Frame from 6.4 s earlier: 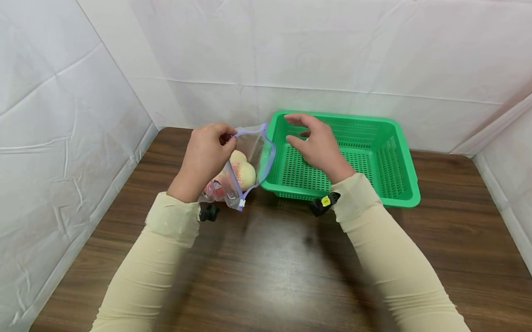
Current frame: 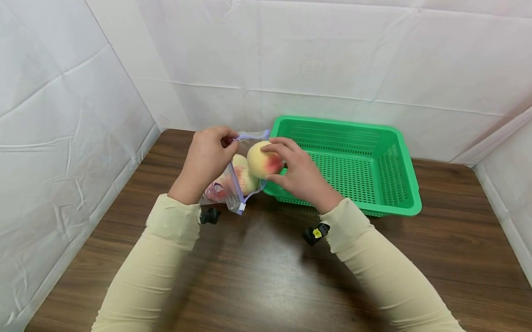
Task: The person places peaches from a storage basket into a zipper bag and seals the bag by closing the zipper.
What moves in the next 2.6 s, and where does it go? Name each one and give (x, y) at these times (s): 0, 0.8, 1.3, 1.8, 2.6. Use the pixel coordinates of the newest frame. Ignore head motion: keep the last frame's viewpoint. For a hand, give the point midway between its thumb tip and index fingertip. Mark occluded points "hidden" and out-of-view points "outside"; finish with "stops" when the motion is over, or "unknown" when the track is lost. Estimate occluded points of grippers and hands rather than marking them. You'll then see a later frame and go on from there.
yellow-pink peach: (263, 160) (252, 158) stops
left hand: (233, 142) (234, 142) (235, 142) (236, 144) (243, 155)
right hand: (260, 165) (254, 159) (264, 149) (265, 135) (261, 136)

